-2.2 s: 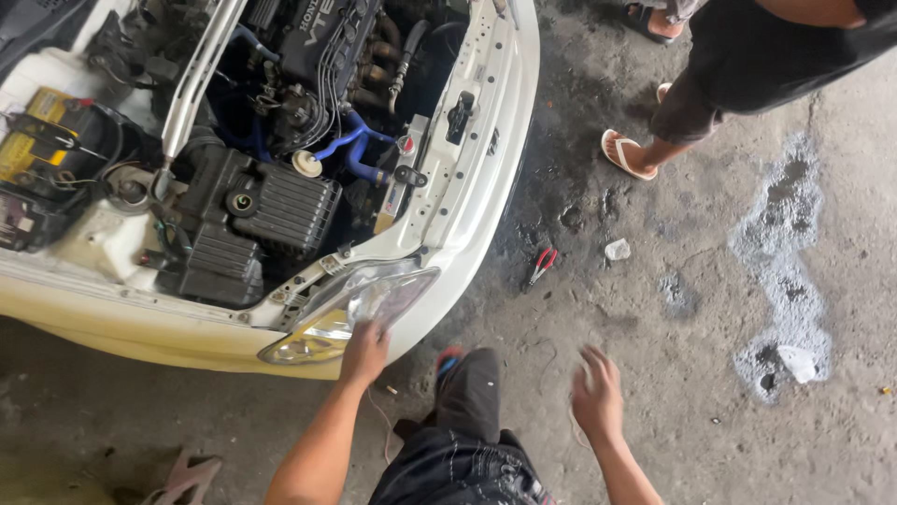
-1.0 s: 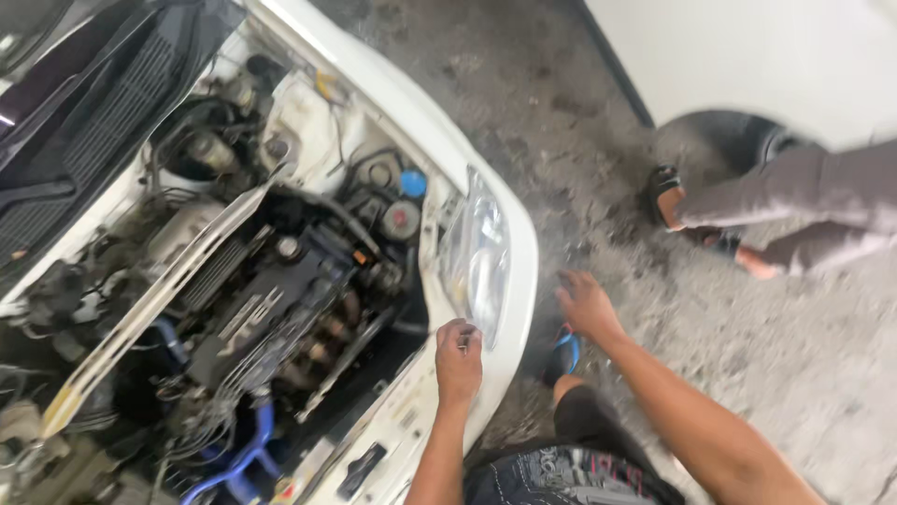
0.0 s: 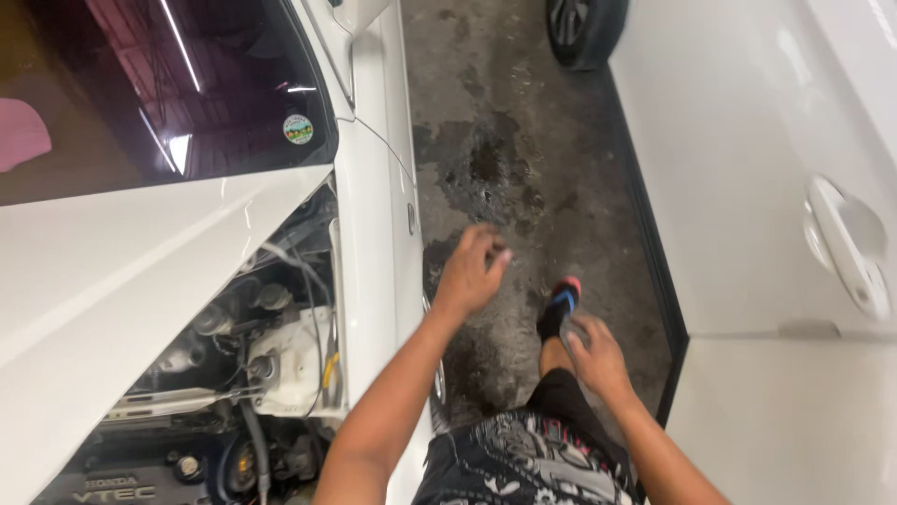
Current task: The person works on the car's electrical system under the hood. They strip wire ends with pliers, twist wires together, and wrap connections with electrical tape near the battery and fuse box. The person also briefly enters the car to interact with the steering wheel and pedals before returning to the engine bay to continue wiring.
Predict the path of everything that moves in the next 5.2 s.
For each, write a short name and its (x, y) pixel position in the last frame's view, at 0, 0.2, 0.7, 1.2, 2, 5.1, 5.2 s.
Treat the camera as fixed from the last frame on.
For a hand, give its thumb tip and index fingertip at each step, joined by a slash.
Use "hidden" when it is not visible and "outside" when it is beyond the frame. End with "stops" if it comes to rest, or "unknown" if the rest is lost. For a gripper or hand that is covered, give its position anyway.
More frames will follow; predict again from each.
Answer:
white car front door: (376, 63) (376, 63) (376, 63) (326, 34) (392, 26) hidden hidden
left hand: (503, 254)/(496, 245) (507, 95)/(500, 95) outside outside outside (275, 74)/(266, 90) (274, 73)/(264, 88)
right hand: (569, 335)/(574, 317) (547, 183)/(546, 166) outside outside outside (148, 66)/(141, 67) (169, 76)/(161, 78)

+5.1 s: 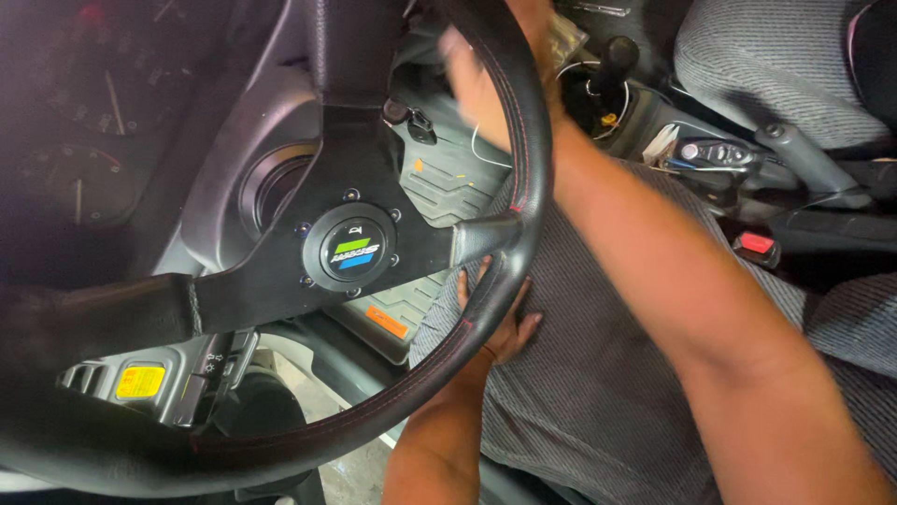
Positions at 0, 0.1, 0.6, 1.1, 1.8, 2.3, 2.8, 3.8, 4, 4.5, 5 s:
white car front door: hidden hidden hidden hidden outside outside hidden (584, 381) (584, 381) (584, 381) hidden
left hand: (539, 319)/(524, 279) (539, 318)/(526, 278) (541, 322)/(523, 272) (540, 309)/(527, 265) outside outside unknown
right hand: (451, 45)/(449, 23) (414, 93)/(412, 72) (400, 123)/(385, 95) (452, 140)/(471, 99) outside unknown

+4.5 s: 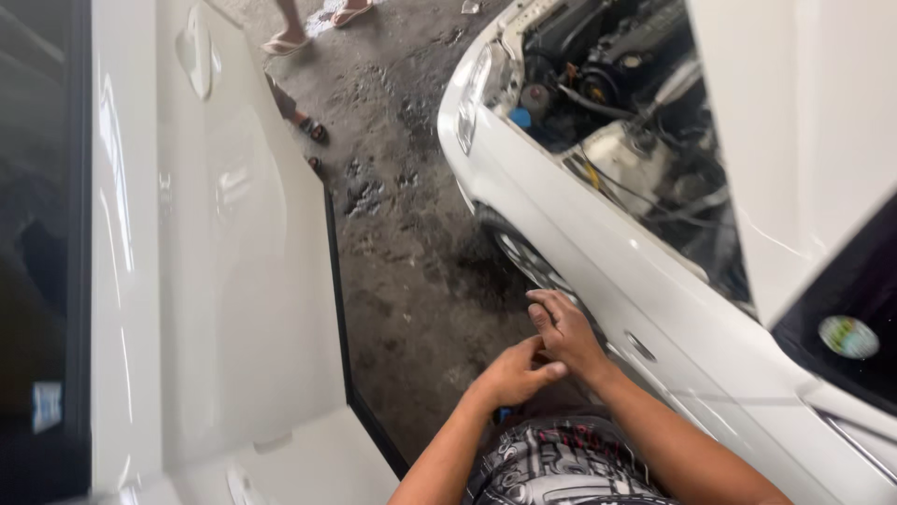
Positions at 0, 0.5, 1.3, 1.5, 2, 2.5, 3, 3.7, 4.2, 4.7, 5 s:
left hand: (563, 365)/(554, 342) (379, 91)/(382, 92) outside outside outside outside outside outside outside outside outside
right hand: (534, 307)/(534, 291) (442, 88)/(450, 92) outside outside outside outside outside outside outside outside outside

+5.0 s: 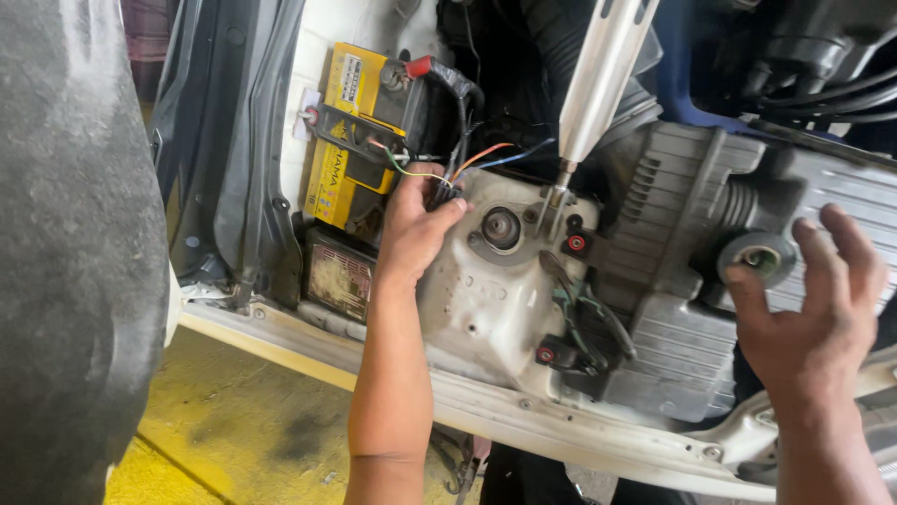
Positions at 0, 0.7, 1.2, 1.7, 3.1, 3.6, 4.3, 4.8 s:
black relay socket with colored wires: (446, 194) (450, 179) (451, 185) (447, 186) (446, 219) (451, 204) stops
teal-handled pliers: (582, 309) (586, 310) (511, 242) (512, 240) (563, 291) (573, 310) (558, 291) (601, 308)
left hand: (458, 204)/(450, 179) (467, 188)/(457, 184) (474, 194)/(464, 185) (472, 204)/(461, 194) (464, 239)/(458, 225) (462, 218)/(450, 206) (460, 208)/(453, 198) (461, 204)/(452, 196)
right hand: (721, 266)/(783, 228) (585, 330)/(611, 310) (503, 278)/(512, 290) (510, 268)/(520, 292) (576, 326)/(596, 297) (577, 345)/(602, 290) (570, 311)/(565, 297) (632, 281)/(622, 287)

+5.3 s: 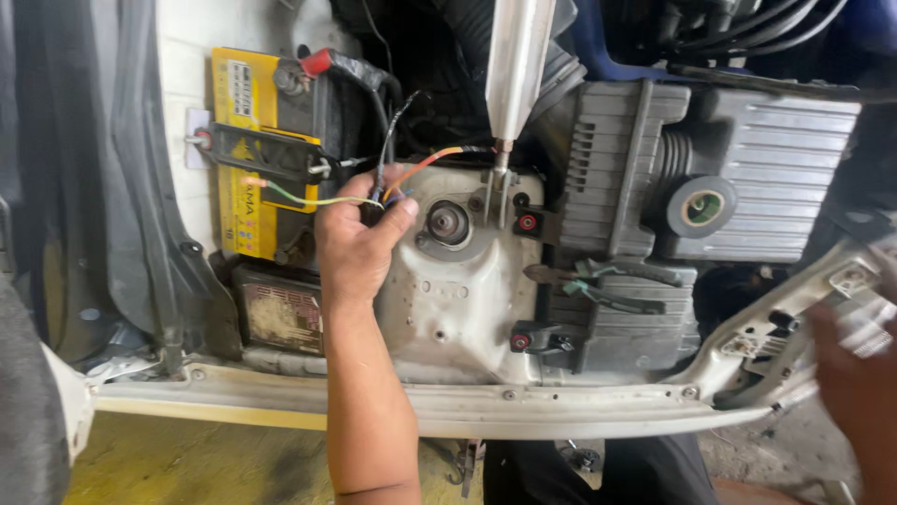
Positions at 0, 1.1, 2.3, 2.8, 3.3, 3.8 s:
black relay socket with colored wires: (381, 208) (396, 226) (407, 235) (428, 251) (417, 249) (421, 214)
roll of black electrical tape: (702, 206) (456, 223) (644, 181) (647, 188) stops
left hand: (410, 203)/(400, 170) (439, 235)/(438, 196) (357, 229)/(411, 157) (391, 173)/(415, 212) (425, 219)/(417, 209) (454, 213)/(445, 204)
right hand: (759, 313)/(821, 263) (446, 264)/(465, 212) (601, 205)/(650, 180) (443, 300)/(433, 249) (475, 249)/(473, 235) (506, 253)/(504, 231)

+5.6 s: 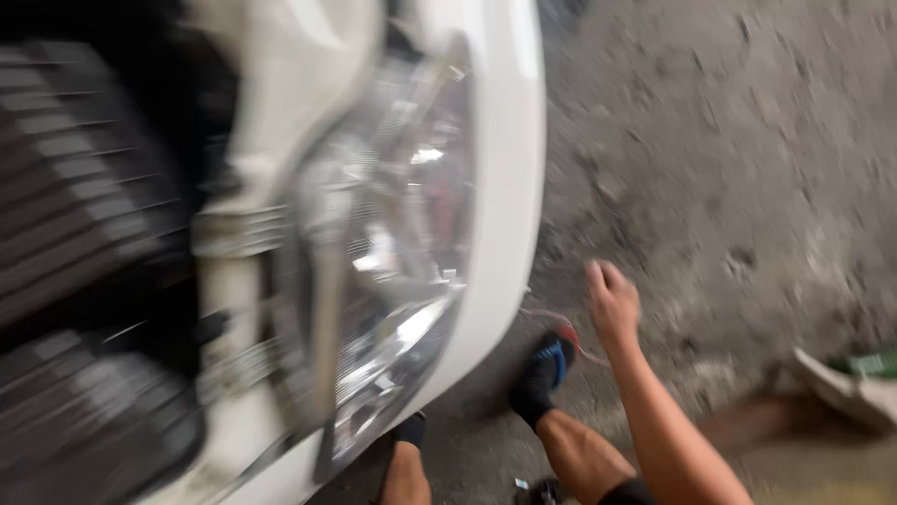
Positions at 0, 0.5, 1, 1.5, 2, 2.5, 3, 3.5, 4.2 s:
long thin loose wire: (563, 325) (354, 386) outside outside outside outside outside outside hidden
left hand: (24, 394)/(6, 361) outside outside outside outside outside outside outside outside
right hand: (596, 271)/(592, 274) outside outside outside outside outside outside outside outside

